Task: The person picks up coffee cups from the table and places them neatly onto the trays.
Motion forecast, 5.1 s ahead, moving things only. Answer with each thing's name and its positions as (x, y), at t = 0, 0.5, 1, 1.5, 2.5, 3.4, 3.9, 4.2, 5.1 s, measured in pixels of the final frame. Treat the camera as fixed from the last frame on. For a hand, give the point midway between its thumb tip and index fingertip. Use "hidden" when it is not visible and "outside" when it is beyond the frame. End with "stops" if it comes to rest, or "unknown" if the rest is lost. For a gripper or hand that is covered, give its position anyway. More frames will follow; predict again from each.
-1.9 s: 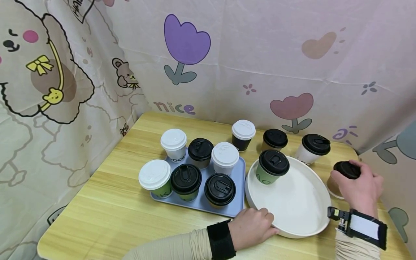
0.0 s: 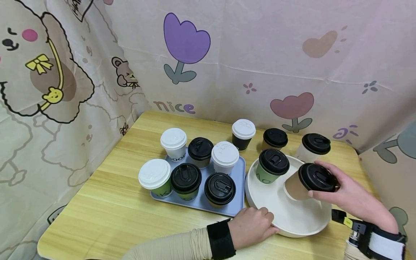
brown coffee cup with black lid: (309, 181) (301, 188) (293, 190) (285, 193) (275, 193) (270, 191) (267, 190) (266, 189) (265, 170)
left hand: (270, 230) (269, 230) (269, 230) (269, 230) (270, 230) (270, 230) (269, 229) (270, 229) (290, 247)
right hand: (311, 178) (307, 185) (299, 190) (290, 192) (276, 194) (272, 194) (268, 193) (267, 194) (285, 188)

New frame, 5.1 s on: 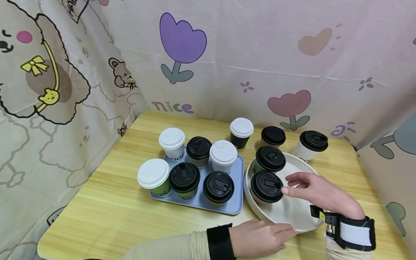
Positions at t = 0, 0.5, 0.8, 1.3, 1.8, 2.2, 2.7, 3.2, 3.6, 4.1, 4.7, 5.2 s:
white coffee cup with black lid: (310, 146) (310, 146) (310, 146) (310, 146) (310, 146) (310, 146) (310, 143) (309, 143) (312, 147) (332, 148) (329, 162) (322, 172)
left hand: (289, 243) (276, 233) (265, 223) stops
right hand: (283, 186) (289, 184) (295, 183) (305, 175) (319, 141) (313, 131) (307, 135) (305, 135) (311, 138) (333, 139) (331, 150) (326, 159)

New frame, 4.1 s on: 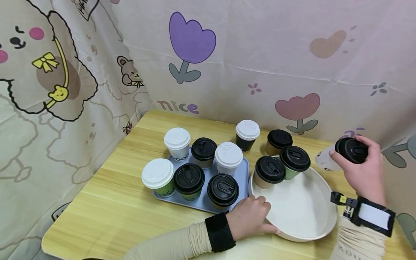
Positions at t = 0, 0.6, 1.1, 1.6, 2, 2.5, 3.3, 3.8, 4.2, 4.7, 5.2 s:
white coffee cup with black lid: (342, 155) (339, 169) (332, 179) (326, 184) (324, 185) (321, 185) (318, 185) (315, 189) (312, 188) (285, 193) (276, 195)
left hand: (268, 227) (268, 226) (268, 226) (268, 226) (268, 226) (268, 226) (268, 227) (268, 226) (271, 230) (279, 237) (277, 237)
right hand: (343, 144) (341, 156) (335, 165) (327, 174) (326, 175) (324, 175) (321, 177) (315, 181) (310, 183) (283, 189) (273, 193)

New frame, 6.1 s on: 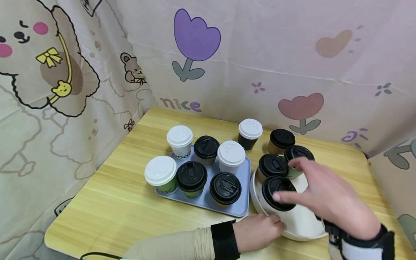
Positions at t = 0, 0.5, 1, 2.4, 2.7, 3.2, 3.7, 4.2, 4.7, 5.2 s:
black coffee cup with white lid: (249, 134) (249, 134) (246, 133) (347, 176) (345, 191) (316, 203) stops
right hand: (278, 176) (249, 130) (243, 127) (358, 181) (353, 194) (314, 202) (310, 204) (309, 201) (324, 175) (289, 130)

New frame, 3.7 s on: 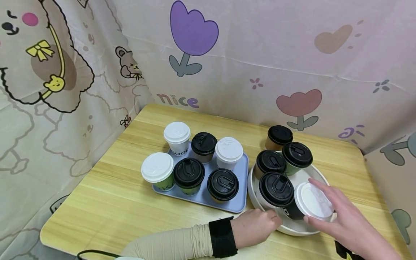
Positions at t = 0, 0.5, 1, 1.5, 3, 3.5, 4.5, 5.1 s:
brown coffee cup with black lid: (278, 138) (278, 138) (278, 138) (278, 138) (267, 128) (291, 116) (342, 177) (329, 179)
right hand: (306, 201) (305, 197) (320, 172) (286, 127) (272, 124) (299, 112) (349, 172) (333, 176)

